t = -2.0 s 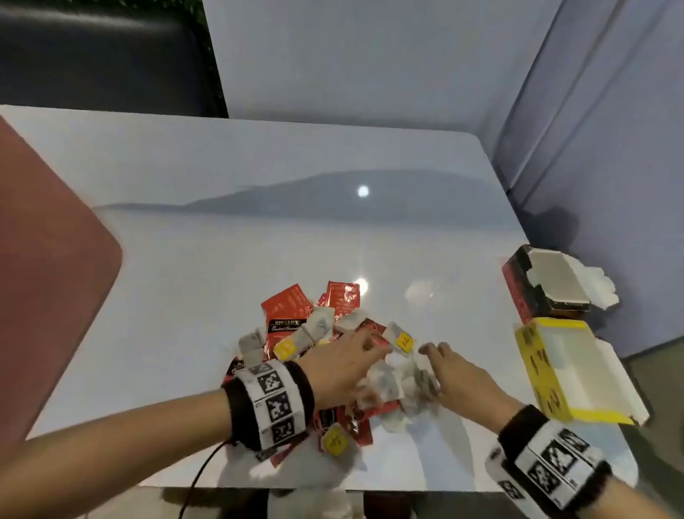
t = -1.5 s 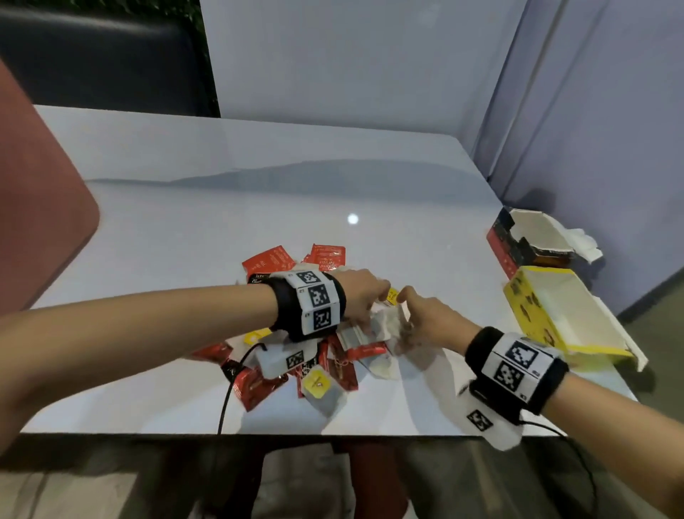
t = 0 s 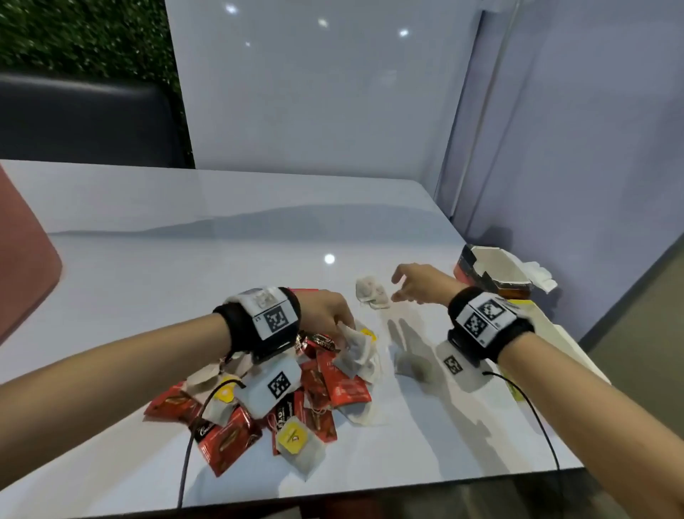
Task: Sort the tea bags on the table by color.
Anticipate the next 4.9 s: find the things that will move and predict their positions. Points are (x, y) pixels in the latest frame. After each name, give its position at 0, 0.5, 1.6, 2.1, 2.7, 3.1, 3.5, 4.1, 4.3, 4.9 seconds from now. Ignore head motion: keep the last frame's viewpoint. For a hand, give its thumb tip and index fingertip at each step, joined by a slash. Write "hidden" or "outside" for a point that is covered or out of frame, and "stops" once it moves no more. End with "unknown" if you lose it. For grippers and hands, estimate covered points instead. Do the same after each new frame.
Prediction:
white tea bag with yellow tag: (355, 347) (377, 284) (363, 283) (363, 286) (363, 286) (363, 286) (363, 286) (363, 286) (363, 286) hidden
white tea bag: (413, 365) (420, 356) (394, 340) (390, 339) (374, 293) (377, 293) (377, 293) (377, 293) (377, 293) hidden
red tea packet: (303, 298) (303, 298) (303, 298) (303, 298) (303, 298) (307, 302) (279, 266) (274, 284) (249, 279) (277, 272)
red tea packet with black band: (331, 336) (331, 336) (331, 336) (331, 336) (331, 336) (326, 337) (339, 315) (290, 301) (251, 286) (284, 277)
red tea packet with white text: (344, 382) (344, 382) (344, 382) (344, 382) (344, 382) (344, 382) (344, 382) (344, 382) (363, 392) (274, 270)
left hand: (346, 346)/(348, 341) (371, 281)/(375, 285) (361, 275)/(358, 268) (345, 265)/(350, 249) (280, 285)/(281, 276) (311, 314)/(300, 294) (288, 270)/(289, 255) (282, 295)/(294, 288) (244, 281)/(247, 241) (281, 264)/(286, 251)
right hand: (391, 298)/(394, 280) (420, 351)/(419, 345) (388, 345)/(388, 322) (396, 334)/(393, 327) (370, 271)/(365, 255) (325, 351)/(341, 329) (341, 305)/(344, 292) (315, 297)/(328, 279) (360, 393)/(349, 354) (279, 251)/(291, 242)

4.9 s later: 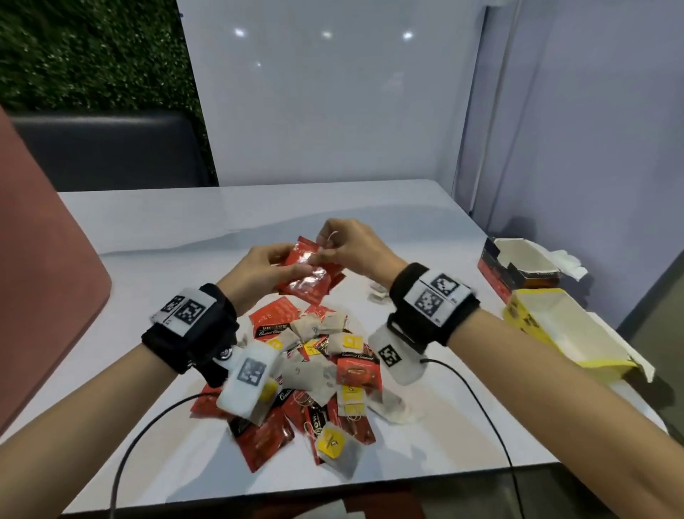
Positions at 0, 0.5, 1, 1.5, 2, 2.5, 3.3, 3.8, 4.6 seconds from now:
red tea packet: (308, 274) (211, 276) (221, 290) (224, 291) (218, 291) stops
red tea packet with black band: (314, 278) (214, 279) (222, 294) (221, 281) (213, 280) stops
red tea packet with white text: (306, 271) (209, 274) (221, 289) stops
white tea bag: (332, 322) (302, 324) (325, 294) (340, 321) (384, 254) (365, 281) stops
bunch of white tea bags with yellow tags: hidden (275, 349) (275, 349) (275, 349) (275, 352) (277, 315) (295, 345) (312, 369) (298, 358)
white tea bag with yellow tag: (352, 400) (352, 400) (352, 400) (352, 400) (352, 400) (352, 400) (347, 395) (352, 401) (390, 362)
left hand: (311, 266)/(313, 254) (205, 280)/(202, 271) (219, 290)/(210, 280) (229, 277)/(223, 262) (277, 375)/(307, 331) (289, 323)/(297, 302) (290, 337)/(292, 331) (320, 365)/(338, 337) (315, 346)/(313, 334)
right hand: (308, 255)/(318, 246) (304, 332)/(296, 315) (334, 289)/(329, 283) (337, 333)/(331, 307) (384, 269)/(392, 263) (354, 317)/(346, 301) (343, 407)/(318, 343) (350, 378)/(343, 359) (386, 352)/(390, 347)

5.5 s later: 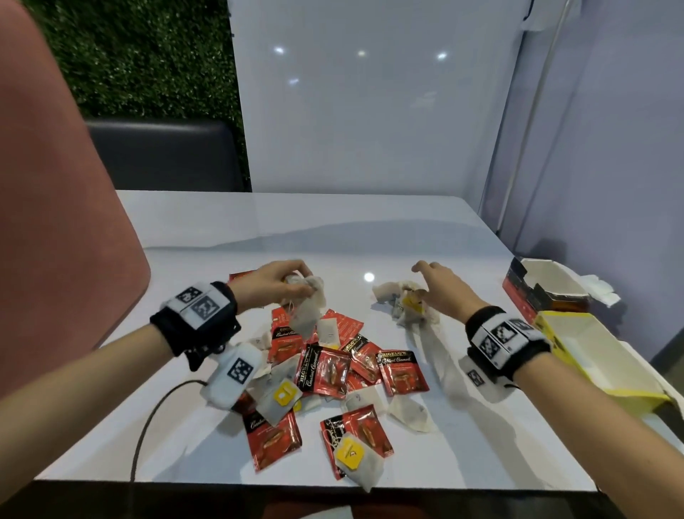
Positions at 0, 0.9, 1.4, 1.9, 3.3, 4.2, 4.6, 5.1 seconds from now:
bunch of white tea bags with yellow tags: (305, 302) (405, 284) (405, 284) (405, 284) (405, 284) (405, 284) hidden hidden
red tea packet with black band: (285, 335) (285, 335) (295, 325) (291, 314) (286, 286) stops
white tea bag: hidden hidden hidden (332, 332) (332, 333) (356, 348) (353, 331) (302, 328)
white tea bag with yellow tag: hidden hidden hidden (278, 358) (278, 358) (280, 356) (268, 347) (262, 348)
left hand: (314, 287)/(314, 284) (415, 244)/(402, 257) (293, 333)/(292, 298) (292, 316)/(281, 310) (253, 272)/(224, 267) (267, 366)/(293, 336) (272, 338)/(272, 333) (256, 349)/(276, 313)
right hand: (415, 289)/(414, 269) (400, 383)/(389, 342) (362, 360)/(365, 339) (378, 351)/(378, 321) (357, 371)/(332, 317) (352, 348)/(338, 329) (358, 320)/(353, 319) (299, 324)/(302, 307)

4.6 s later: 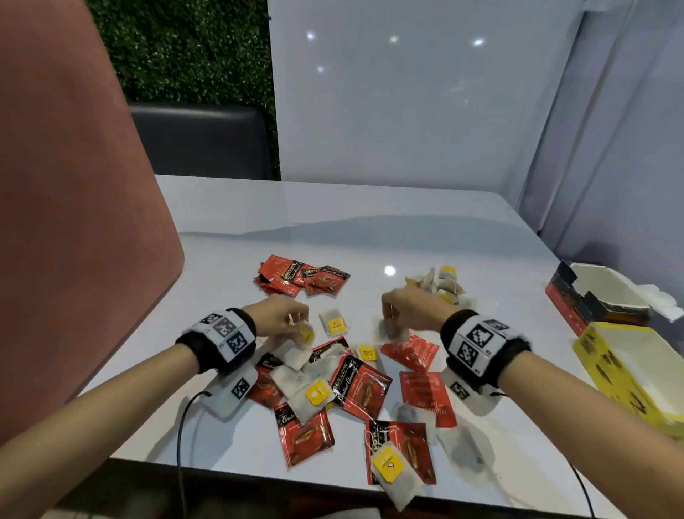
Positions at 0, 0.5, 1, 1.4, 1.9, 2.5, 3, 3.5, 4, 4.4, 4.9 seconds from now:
white tea bag with yellow tag: (395, 473) (395, 473) (395, 473) (395, 473) (395, 473) (395, 473) (395, 473) (395, 473) (395, 473) (396, 477) (400, 410)
white tea bag: (388, 330) (334, 323) (407, 266) (467, 279) hidden hidden hidden hidden hidden hidden hidden
white tea bag with yellow tag: (333, 322) (329, 322) (406, 266) (457, 276) hidden hidden hidden hidden hidden hidden hidden
white tea bag with yellow tag: (299, 340) (293, 341) (305, 327) (400, 247) (456, 267) (454, 278) (454, 278) hidden hidden hidden hidden
white tea bag: (462, 447) (462, 447) (462, 447) (462, 447) (462, 447) (456, 407) (430, 412) (477, 286) (442, 292) hidden hidden
white tea bag with yellow tag: (312, 398) (312, 398) (312, 398) (312, 398) (312, 398) (312, 398) (314, 389) (302, 351) (275, 315) (315, 290) (435, 263)
red tea packet with black band: (401, 447) (401, 447) (401, 447) (401, 447) (401, 447) (401, 447) (401, 447) (401, 447) (401, 447) (401, 447) (416, 421)
left hand: (304, 331)/(303, 326) (287, 342)/(308, 306) (303, 329)/(306, 320) (398, 244)/(394, 238) (452, 254)/(453, 251) (316, 340)/(311, 340) (323, 406)/(318, 359) (313, 363)/(305, 348) (283, 331)/(279, 313) (327, 307)/(318, 293) (438, 277)/(429, 259)
right hand: (391, 319)/(386, 317) (330, 318)/(333, 301) (406, 265)/(413, 266) (471, 278)/(470, 277) (455, 418)/(439, 389) (438, 396)/(435, 386) (412, 400)/(424, 385) (461, 281)/(465, 271) (434, 279)/(439, 270) (388, 484)/(384, 418) (404, 402)/(407, 391)

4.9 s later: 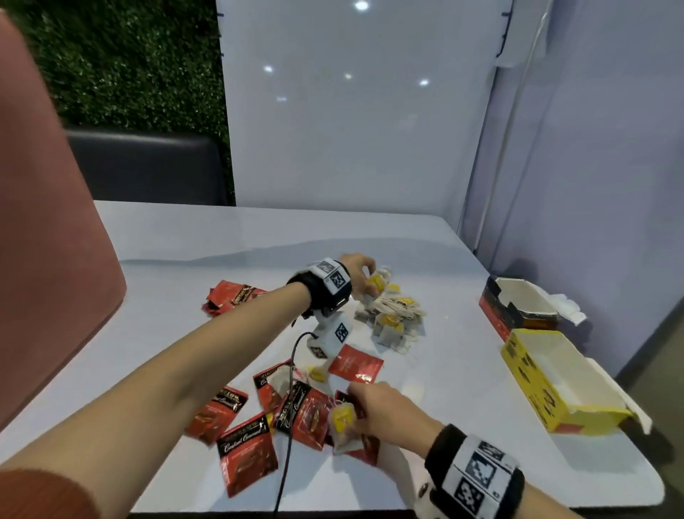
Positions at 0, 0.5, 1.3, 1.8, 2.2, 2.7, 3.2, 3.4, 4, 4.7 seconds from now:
white tea bag with yellow tag: (344, 426) (329, 438) stops
white tea bag with yellow tag: (377, 282) (397, 295) hidden hidden hidden hidden hidden hidden hidden hidden
red tea packet with black band: (358, 433) (352, 385) (347, 355) (347, 349) (364, 316) (328, 343) (316, 339) (272, 330) (208, 268) (227, 295)
red tea packet with white text: (373, 413) (377, 417) (363, 382) (360, 375) (354, 343) (311, 373) (294, 370) (257, 359) (210, 284) (229, 296)
red tea packet with white text: (356, 365) (355, 366) (354, 367) (341, 363) (342, 327) (297, 353) (280, 351) (247, 350) (213, 286) hidden
red tea packet with black band: (216, 415) (215, 414) (213, 411) (232, 419) (229, 424) (245, 424) (216, 389) (226, 381) (205, 279) hidden
red tea packet with black band: (247, 454) (247, 454) (247, 454) (241, 450) (235, 454) (248, 464) (238, 405) (230, 386) (207, 282) hidden
red tea packet with black band: (305, 414) (305, 414) (305, 414) (305, 414) (305, 414) (305, 414) (305, 414) (305, 414) (305, 414) (334, 393)
left hand: (380, 295)/(372, 279) (398, 297)/(396, 269) (231, 402)/(210, 372) (253, 440)/(221, 386) (244, 442)/(239, 419) (251, 467)/(241, 410) (239, 396)/(238, 389) (230, 336)/(256, 355) (210, 276)/(207, 279) (266, 377)/(268, 354)
right hand: (348, 417)/(351, 406) (360, 399)/(366, 381) (353, 368)/(359, 348) (353, 364)/(359, 346) (357, 328)/(358, 310) (317, 352)/(322, 336) (305, 349)/(312, 328) (267, 334)/(282, 308) (314, 385)/(326, 376) (337, 383)/(338, 369)

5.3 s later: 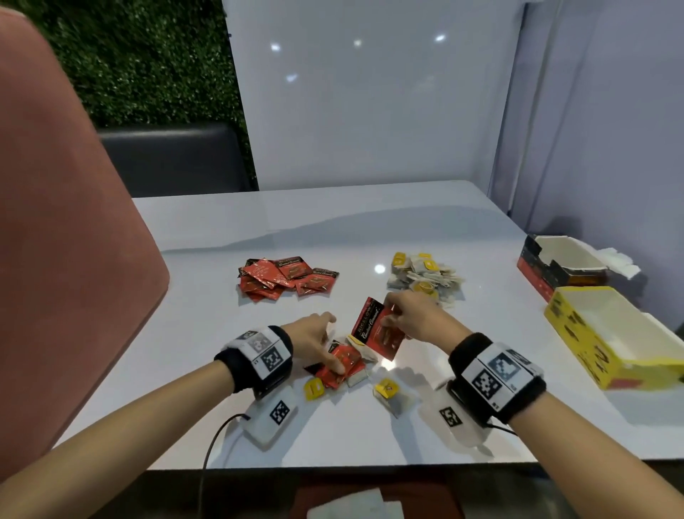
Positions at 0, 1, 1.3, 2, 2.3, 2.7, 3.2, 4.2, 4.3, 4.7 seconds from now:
red tea packet with black band: (378, 327) (298, 315) (276, 326) (291, 279) (261, 270) (290, 285) (287, 286) (287, 286) (287, 286) hidden
red tea packet with black band: (340, 364) (336, 372) (326, 374) (292, 282) (261, 274) (284, 284) (278, 286) hidden hidden hidden
white tea bag with yellow tag: hidden (357, 346) (357, 346) (357, 346) (352, 340) (354, 346) (384, 366) (417, 261) (413, 265) (424, 256)
white tea bag with yellow tag: hidden hidden hidden (350, 368) (350, 368) (357, 351) (384, 370) (419, 264) (415, 268) hidden
white tea bag with yellow tag: hidden (292, 359) (292, 359) (292, 359) (292, 359) (292, 359) (325, 364) (314, 344) (310, 336) (358, 241)
white tea bag with yellow tag: (317, 388) (317, 388) (317, 388) (317, 388) (317, 388) (317, 388) (327, 375) (310, 354) (305, 349) (355, 246)
white tea bag: (327, 348) (327, 348) (327, 348) (327, 348) (327, 348) (327, 348) (337, 343) (316, 343) (312, 336) (360, 240)
left hand: (343, 371)/(335, 326) (291, 311)/(297, 309) (268, 319)/(277, 298) (291, 280)/(283, 256) (259, 265)/(246, 257) (290, 279)/(274, 251) (328, 373)/(338, 317) (315, 355)/(317, 346) (316, 347)/(315, 339) (361, 253)/(360, 244)
right hand: (381, 314)/(383, 312) (320, 313)/(337, 300) (345, 368)/(337, 363) (332, 288)/(341, 288) (349, 381)/(347, 330) (365, 356)/(362, 336) (392, 382)/(395, 365) (420, 253)/(419, 255) (420, 267)/(418, 270) (401, 321)/(396, 312)

